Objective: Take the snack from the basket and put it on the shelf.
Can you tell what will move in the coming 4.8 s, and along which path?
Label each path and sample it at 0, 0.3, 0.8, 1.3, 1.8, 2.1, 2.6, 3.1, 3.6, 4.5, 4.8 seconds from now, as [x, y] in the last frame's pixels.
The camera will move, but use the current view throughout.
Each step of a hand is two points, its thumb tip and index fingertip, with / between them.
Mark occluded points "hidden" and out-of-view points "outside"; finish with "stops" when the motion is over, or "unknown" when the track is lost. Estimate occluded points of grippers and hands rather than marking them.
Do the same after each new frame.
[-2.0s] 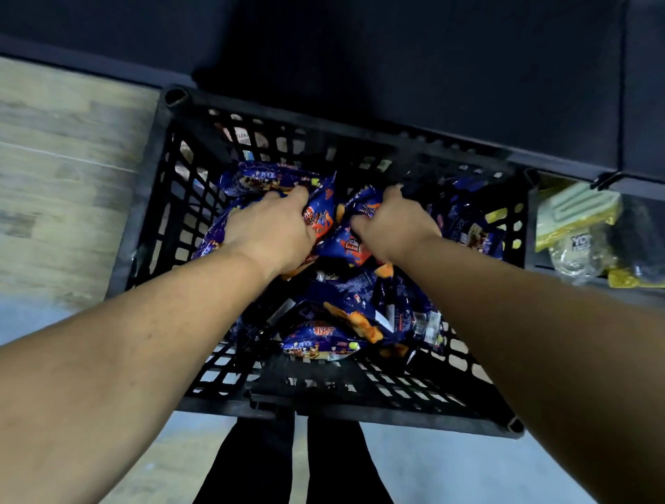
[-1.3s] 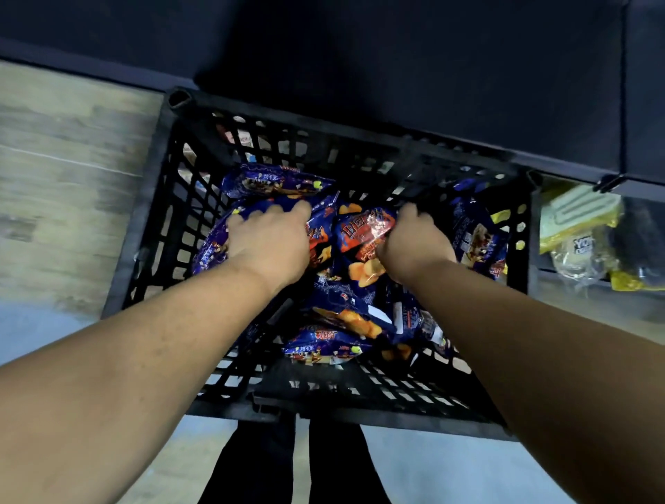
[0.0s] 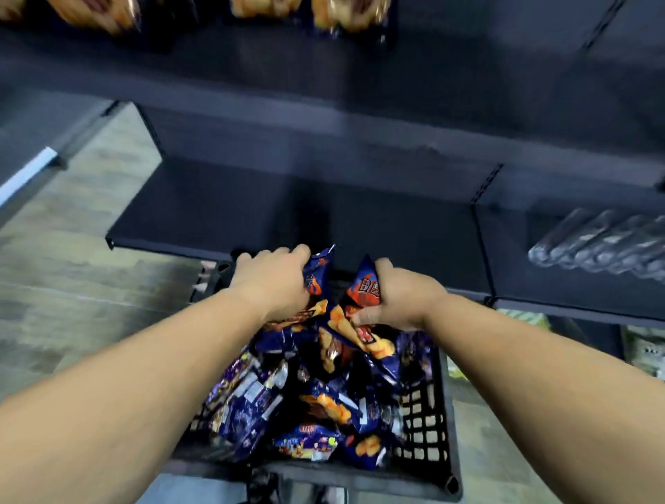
blue chip bag: [301, 291] [304, 227] [284, 106] [261, 9] [268, 8] [269, 18] [274, 18] [273, 6] outside stops
blue chip bag: [366, 317] [391, 248] [423, 121] [390, 6] outside [347, 7] [349, 15] outside stops
left hand: [303, 281]/[304, 256] [306, 216]/[313, 182] [281, 47]/outside outside outside outside outside outside outside [412, 86]/[391, 86] [359, 239]/[347, 238]
right hand: [348, 318]/[376, 271] [394, 246]/[398, 206] [438, 105]/[436, 54] outside outside outside outside outside outside [453, 99]/[475, 85] [392, 245]/[409, 235]

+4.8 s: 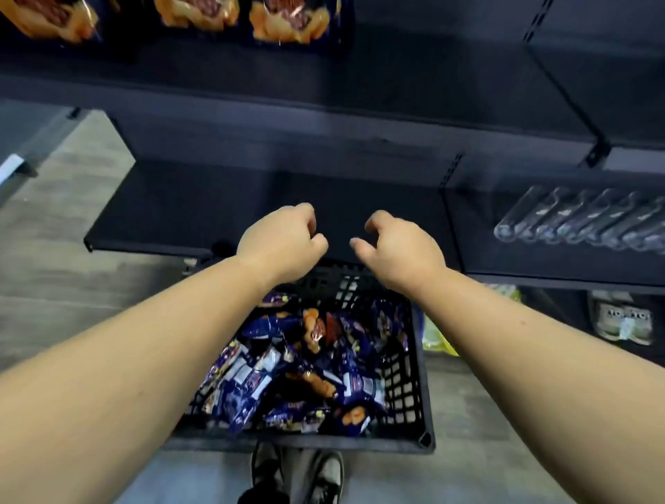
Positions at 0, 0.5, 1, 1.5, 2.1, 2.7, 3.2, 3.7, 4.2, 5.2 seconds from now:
blue chip bag: [315, 382] [315, 382] [311, 379] [300, 352] [299, 363] [294, 364] [294, 366] [300, 371] [302, 347] [307, 356]
blue chip bag: hidden [317, 355] [317, 355] [317, 355] [317, 355] [317, 355] [323, 339] [322, 344] [325, 359] [322, 367]
left hand: [322, 230]/[312, 230] [299, 336]/[291, 320] [301, 381]/[298, 339] [295, 335]/[275, 325] [319, 351]/[320, 324] [305, 356]/[278, 315] [286, 359]/[285, 327] [296, 351]/[272, 346] [295, 342]/[288, 306] [306, 362]/[307, 314]
right hand: [351, 233]/[368, 225] [334, 328]/[349, 319] [327, 357]/[334, 352] [336, 352]/[338, 345] [340, 351]/[343, 353] [343, 338]/[352, 315] [335, 363]/[324, 347] [342, 357]/[343, 337] [331, 364]/[348, 340] [341, 387]/[332, 346]

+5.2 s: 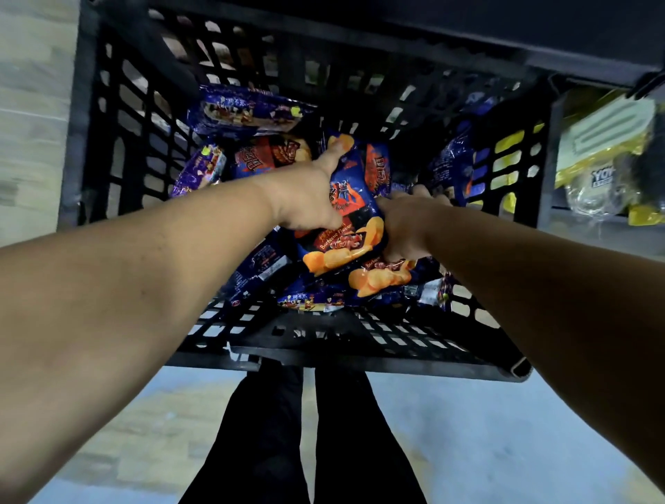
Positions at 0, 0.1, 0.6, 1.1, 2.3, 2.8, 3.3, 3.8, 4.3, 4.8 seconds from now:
blue chip bag: [339, 216] [342, 217] [337, 192] [300, 87] hidden hidden hidden hidden hidden hidden
blue chip bag: [384, 260] [386, 259] [417, 216] [495, 85] hidden hidden hidden hidden hidden hidden
left hand: [334, 223]/[339, 138] [339, 225]/[334, 139] [342, 184]/[362, 96] [317, 35]/outside unknown
right hand: [386, 259]/[374, 197] [388, 264]/[381, 196] [420, 232]/[427, 189] [517, 114]/[509, 6] unknown

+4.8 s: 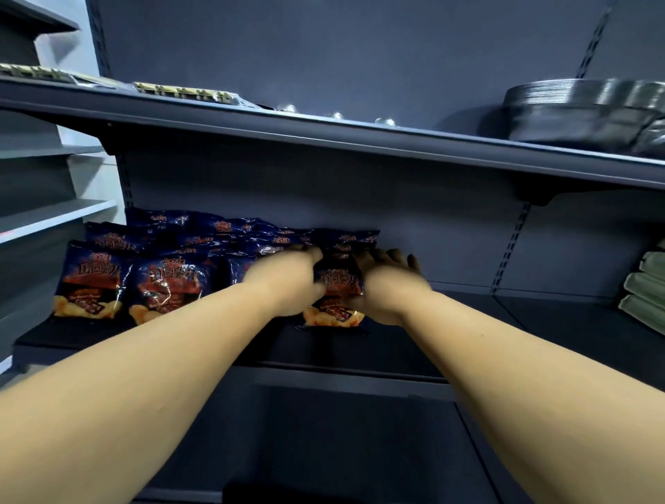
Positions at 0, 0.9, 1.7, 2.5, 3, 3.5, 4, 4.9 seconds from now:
left hand: [324, 279]/[322, 252] [431, 344]/[415, 317] [390, 452]/[376, 430] outside outside outside outside outside
right hand: [340, 294]/[350, 246] [448, 355]/[455, 298] [408, 445]/[419, 424] outside outside outside outside outside

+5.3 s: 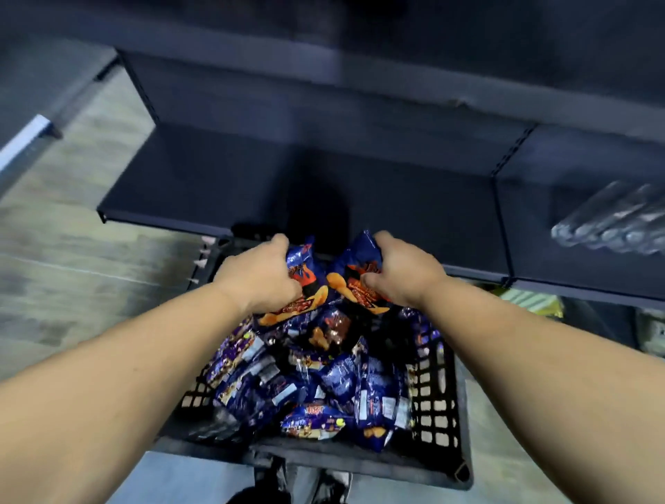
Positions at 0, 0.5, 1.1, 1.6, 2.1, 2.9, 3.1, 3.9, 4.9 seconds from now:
blue chip bag: [294, 286] [296, 176] outside outside outside outside outside outside hidden
blue chip bag: [359, 275] [430, 160] outside outside outside outside outside outside hidden
left hand: [296, 281]/[284, 255] [294, 166]/[307, 109] outside outside outside outside outside outside [341, 331]/[334, 320]
right hand: [360, 274]/[370, 250] [438, 153]/[450, 115] outside outside outside outside outside outside [375, 347]/[384, 330]

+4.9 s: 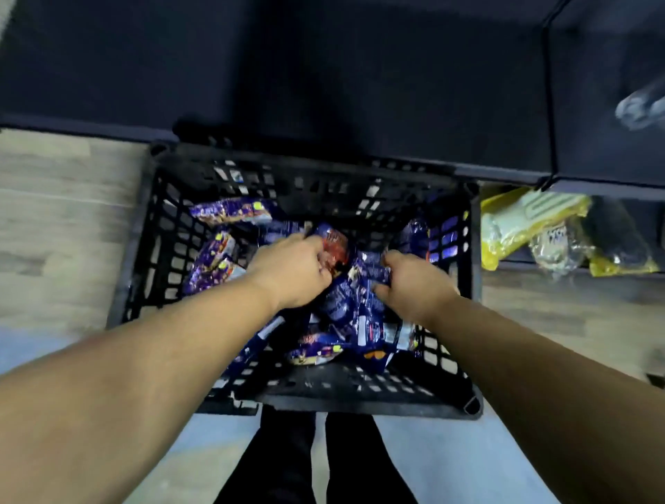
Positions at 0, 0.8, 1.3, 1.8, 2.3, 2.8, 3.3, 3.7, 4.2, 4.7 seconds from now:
blue chip bag: [339, 299] [341, 299] [324, 301] [314, 288] [326, 278] [335, 247] [320, 252] [298, 272] [312, 290] [307, 269]
blue chip bag: [370, 303] [371, 295] [363, 288] [367, 293] [363, 299] [361, 290] [362, 294] [362, 294] [363, 296] [357, 277]
left hand: [329, 266]/[321, 250] [336, 308]/[327, 286] [315, 261]/[317, 261] [279, 256]/[285, 261] [325, 273]/[281, 252] [317, 262]/[314, 243] [294, 242]/[290, 221] [306, 229]/[316, 220] [313, 297]/[307, 257] [291, 264]/[311, 234]
right hand: [372, 281]/[384, 258] [376, 336]/[373, 280] [370, 270]/[368, 270] [362, 275]/[380, 276] [343, 287]/[368, 287] [366, 274]/[368, 273] [369, 277]/[372, 275] [374, 274]/[377, 271] [362, 280]/[383, 294] [374, 284]/[365, 256]

